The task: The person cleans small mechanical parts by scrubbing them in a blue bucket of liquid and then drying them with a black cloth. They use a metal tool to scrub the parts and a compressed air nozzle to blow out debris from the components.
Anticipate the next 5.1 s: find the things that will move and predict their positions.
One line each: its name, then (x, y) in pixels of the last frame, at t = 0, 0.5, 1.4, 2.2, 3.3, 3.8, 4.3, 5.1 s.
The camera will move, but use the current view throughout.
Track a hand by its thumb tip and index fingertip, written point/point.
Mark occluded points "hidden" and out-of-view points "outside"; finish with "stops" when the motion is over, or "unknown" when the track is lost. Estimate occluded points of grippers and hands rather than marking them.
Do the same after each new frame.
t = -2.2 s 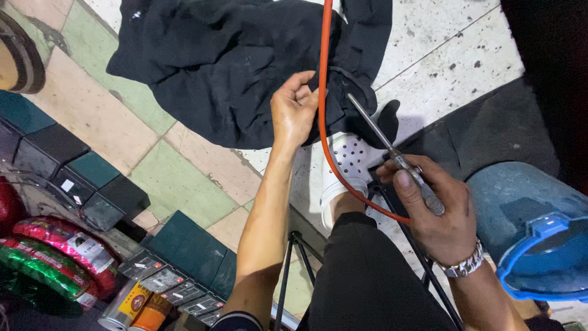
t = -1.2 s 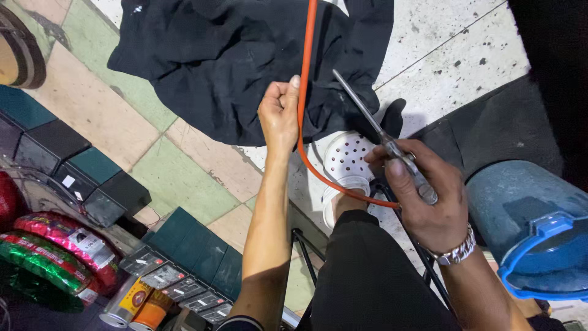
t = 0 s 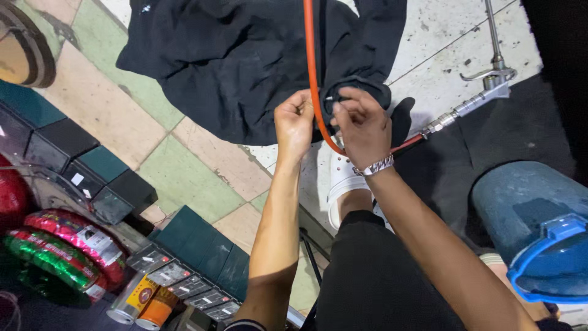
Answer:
small hollow metal pin: (329, 97) (332, 96) (339, 94) (342, 99) (359, 108) (357, 100) (355, 91) (283, 68)
left hand: (312, 94)/(318, 93) (319, 92)/(325, 95) (339, 102)/(341, 88) (329, 97)/(336, 79) (322, 94)/(325, 82) (342, 105)/(337, 103) (337, 102)/(333, 81) (283, 71)/(287, 65)
right hand: (334, 108)/(335, 99) (339, 112)/(344, 118) (345, 102)/(343, 126) (345, 112)/(347, 86) (373, 99)/(360, 108) (350, 97)/(353, 94) (358, 73)/(358, 72) (465, 103)/(474, 108)

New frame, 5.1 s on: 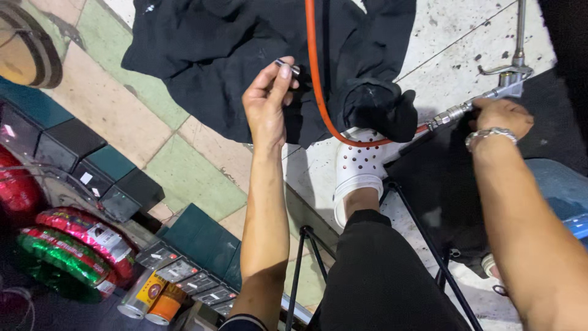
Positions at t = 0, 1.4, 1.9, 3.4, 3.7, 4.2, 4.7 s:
metal air blow gun with orange hose: (513, 75) (393, 153) (394, 155) (393, 156) (396, 151) (395, 135) (420, 253)
small hollow metal pin: (287, 66) (318, 53) (322, 57) (329, 58) (337, 57) (537, 325) hidden
left hand: (286, 70)/(290, 62) (306, 51)/(321, 50) (308, 57)/(327, 55) (318, 61)/(317, 45) (324, 61)/(322, 45) (381, 154)/(390, 112) outside
right hand: (477, 100)/(486, 105) (370, 164)/(382, 167) (371, 164)/(382, 160) (366, 166)/(379, 164) (384, 157)/(387, 152) (387, 141)/(374, 135) outside

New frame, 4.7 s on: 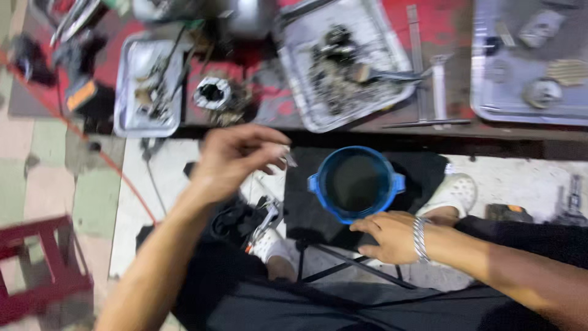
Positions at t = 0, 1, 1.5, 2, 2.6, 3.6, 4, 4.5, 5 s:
small hollow metal pin: (289, 157) outside stops
metal rocker arm: hidden (447, 16) (447, 16) (447, 16) (447, 16) (429, 11) (418, 14) (572, 34) hidden
left hand: (276, 152)/(280, 145) (447, 123)/(445, 121) (375, 168)/(377, 165) (350, 123)/(346, 116) (350, 58)/(345, 55) (348, 40)/(342, 26) (343, 39)/(335, 28) (360, 69)/(360, 71) (370, 160)/(366, 158)
right hand: (358, 250)/(348, 225) (363, 246)/(359, 233) (380, 237)/(369, 214) (383, 242)/(369, 212) (382, 235)/(367, 210) (379, 235)/(366, 214) (375, 236)/(364, 215) (379, 239)/(367, 212) (390, 240)/(380, 221)

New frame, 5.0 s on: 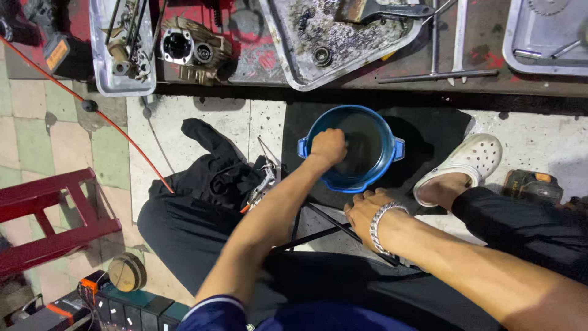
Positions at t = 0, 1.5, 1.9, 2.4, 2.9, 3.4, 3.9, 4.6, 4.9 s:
left hand: (343, 147)/(340, 145) (342, 182)/(348, 187) (343, 176)/(348, 182) (349, 177)/(346, 168) (345, 171)/(352, 160) (344, 170)/(352, 153) (345, 170)/(354, 154) (343, 167)/(351, 159) (343, 167)/(352, 158)
right hand: (359, 225)/(351, 208) (368, 174)/(359, 170) (366, 173)/(359, 167) (376, 172)/(367, 165) (377, 175)/(367, 167) (375, 177)/(367, 169) (372, 176)/(365, 169) (368, 177)/(365, 167) (368, 177)/(363, 167)

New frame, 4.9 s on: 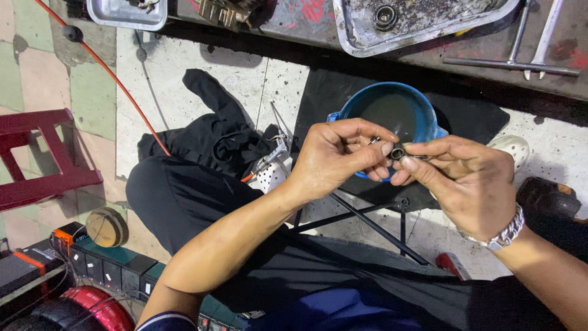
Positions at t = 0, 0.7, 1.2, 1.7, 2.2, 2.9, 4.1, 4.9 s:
metal rocker arm: (395, 152) (392, 143) (392, 142) (394, 144) (395, 147) (393, 113) hidden hidden
left hand: (384, 150)/(395, 139) (376, 147)/(391, 131) (377, 144)/(393, 128) (382, 149)/(396, 133) (371, 141)/(398, 140) (364, 117)/(384, 114) (372, 49)/(379, 49) outside
right hand: (411, 165)/(406, 151) (409, 159)/(404, 148) (411, 157)/(404, 146) (414, 157)/(407, 148) (405, 159)/(415, 151) (406, 128)/(406, 113) (442, 66)/(442, 18) (451, 82)/(448, 40)

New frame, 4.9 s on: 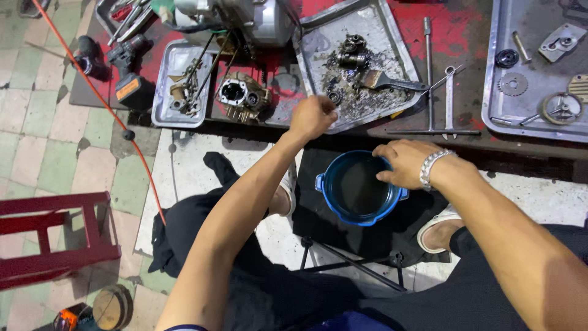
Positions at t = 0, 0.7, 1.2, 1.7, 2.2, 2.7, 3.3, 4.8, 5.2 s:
camshaft with bearings: (354, 61) (354, 58) (352, 103) (366, 174) (370, 172) (378, 171) (388, 190) (385, 169) (381, 169)
left hand: (333, 115)/(332, 108) (342, 66)/(344, 56) (355, 103)/(354, 111) (368, 179)/(363, 175) (376, 176)/(377, 175) (375, 159)/(387, 177) (384, 212)/(396, 179) (363, 183)/(368, 154) (365, 177)/(368, 153)
right hand: (379, 178)/(377, 153) (369, 198)/(366, 171) (389, 182)/(386, 156) (405, 178)/(401, 152) (408, 176)/(405, 150) (407, 180)/(404, 154) (397, 204)/(393, 177) (402, 193)/(408, 169) (393, 198)/(406, 174)

